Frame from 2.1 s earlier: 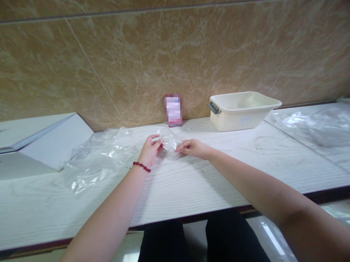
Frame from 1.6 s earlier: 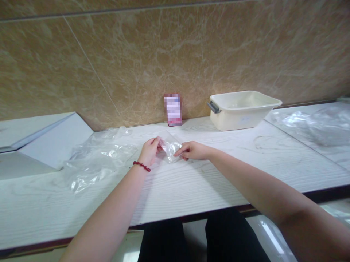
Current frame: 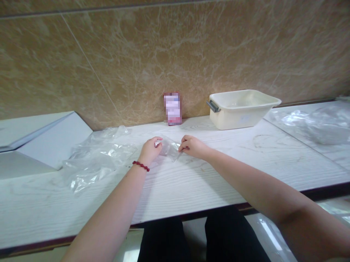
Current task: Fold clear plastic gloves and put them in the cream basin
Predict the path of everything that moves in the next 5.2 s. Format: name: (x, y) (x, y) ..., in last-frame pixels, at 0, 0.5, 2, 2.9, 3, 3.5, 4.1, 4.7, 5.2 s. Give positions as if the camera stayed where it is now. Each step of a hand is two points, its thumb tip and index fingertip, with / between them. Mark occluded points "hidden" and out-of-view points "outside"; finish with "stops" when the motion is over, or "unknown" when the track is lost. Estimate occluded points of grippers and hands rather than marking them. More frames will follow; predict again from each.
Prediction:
clear plastic glove: (171, 148) (172, 152) (177, 145) (178, 144) (178, 144) (176, 145) (171, 143) (171, 140) (178, 142)
left hand: (162, 144)/(163, 140) (176, 162)/(177, 148) (175, 155)/(173, 145) (176, 155)/(176, 146) (176, 155)/(176, 146) (176, 156)/(174, 145) (177, 157)/(173, 147) (174, 148)/(172, 140) (176, 154)/(171, 140)
right hand: (184, 150)/(178, 152) (185, 149)/(176, 151) (181, 149)/(180, 141) (180, 146)/(179, 136) (180, 145)/(177, 138) (180, 153)/(177, 136) (171, 144)/(173, 135) (173, 144)/(174, 136) (186, 131)/(186, 128)

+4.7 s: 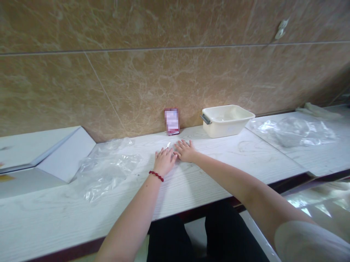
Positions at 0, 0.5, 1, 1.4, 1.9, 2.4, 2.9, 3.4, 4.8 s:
clear plastic glove: (173, 149) (179, 150) (177, 152) (177, 154) (177, 155) (175, 150) (174, 154) (170, 148) (181, 158)
left hand: (177, 156)/(174, 149) (179, 161)/(173, 149) (178, 162)/(173, 150) (178, 162)/(173, 149) (178, 163)/(173, 149) (167, 144)/(167, 142) (168, 147)/(171, 146) (159, 144)/(160, 140) (173, 148)/(178, 150)
right hand: (175, 153)/(175, 145) (185, 141)/(185, 138) (181, 144)/(182, 143) (175, 148)/(180, 149) (174, 150)/(180, 153) (173, 145)/(176, 147) (173, 154)/(174, 154) (181, 148)/(180, 149) (178, 154)/(180, 153)

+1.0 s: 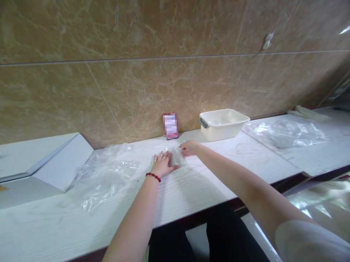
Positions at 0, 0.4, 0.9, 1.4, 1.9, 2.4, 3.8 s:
clear plastic glove: (177, 156) (176, 158) (176, 159) (174, 154) (173, 158) (169, 153) (180, 162)
left hand: (177, 166)/(172, 154) (177, 166)/(172, 153) (177, 167)/(172, 153) (166, 148)/(166, 147) (167, 151)/(170, 150) (158, 149)/(159, 145) (172, 152)/(177, 154)
right hand: (180, 148)/(181, 146) (175, 152)/(179, 153) (173, 154)/(179, 157) (173, 149)/(176, 151) (172, 158)/(174, 158) (180, 152)/(179, 153) (177, 158)/(180, 157)

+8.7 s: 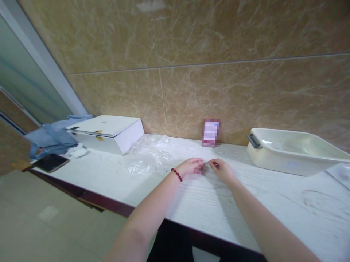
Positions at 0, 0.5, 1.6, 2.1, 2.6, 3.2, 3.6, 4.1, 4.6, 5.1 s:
clear plastic glove: hidden (155, 160) (147, 158) (141, 155) (148, 157) (176, 184) (191, 193) (207, 196) (211, 203) (216, 190)
left hand: (201, 162)/(204, 161) (160, 167)/(162, 159) (149, 156)/(147, 157) (140, 139)/(139, 140) (156, 140)/(151, 143) (186, 167)/(185, 170) (200, 168)/(193, 175) (195, 181)/(192, 179) (204, 171)/(202, 169) (198, 165)/(196, 163)
right hand: (210, 163)/(208, 164) (211, 163)/(209, 165) (211, 164)/(208, 165) (210, 164)/(208, 165) (209, 164)/(207, 165) (187, 182)/(185, 172) (200, 174)/(198, 164) (217, 174)/(215, 172) (216, 175)/(217, 162) (232, 161)/(233, 162)

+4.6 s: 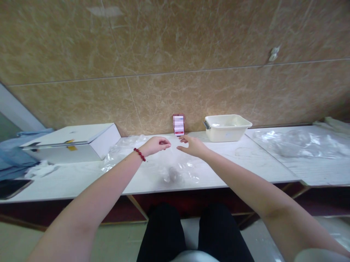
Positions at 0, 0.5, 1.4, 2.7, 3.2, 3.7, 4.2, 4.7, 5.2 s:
clear plastic glove: (178, 164) (181, 157) (180, 126) (181, 154) (181, 154) (180, 155) (180, 158) (179, 157) (179, 154)
left hand: (171, 146)/(170, 147) (168, 145)/(167, 145) (167, 118)/(168, 118) (173, 169)/(174, 168) (193, 178)/(188, 165) (196, 180)/(192, 167) (197, 181)/(192, 168) unknown
right hand: (179, 148)/(179, 140) (188, 137)/(189, 138) (191, 118)/(190, 120) (194, 165)/(190, 164) (196, 168)/(191, 167) (183, 160)/(178, 157) (180, 159)/(175, 154) (180, 153)/(176, 147) (180, 149)/(177, 143)

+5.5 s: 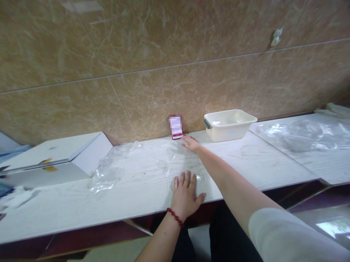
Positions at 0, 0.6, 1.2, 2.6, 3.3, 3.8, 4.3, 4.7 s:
left hand: (204, 194)/(196, 175) (202, 191)/(187, 170) (192, 174)/(190, 164) (171, 154)/(172, 148) (160, 161)/(156, 165) (166, 160)/(165, 159) (169, 161)/(168, 156) (168, 167)/(168, 161)
right hand: (182, 144)/(180, 138) (186, 164)/(185, 155) (190, 174)/(188, 163) unknown

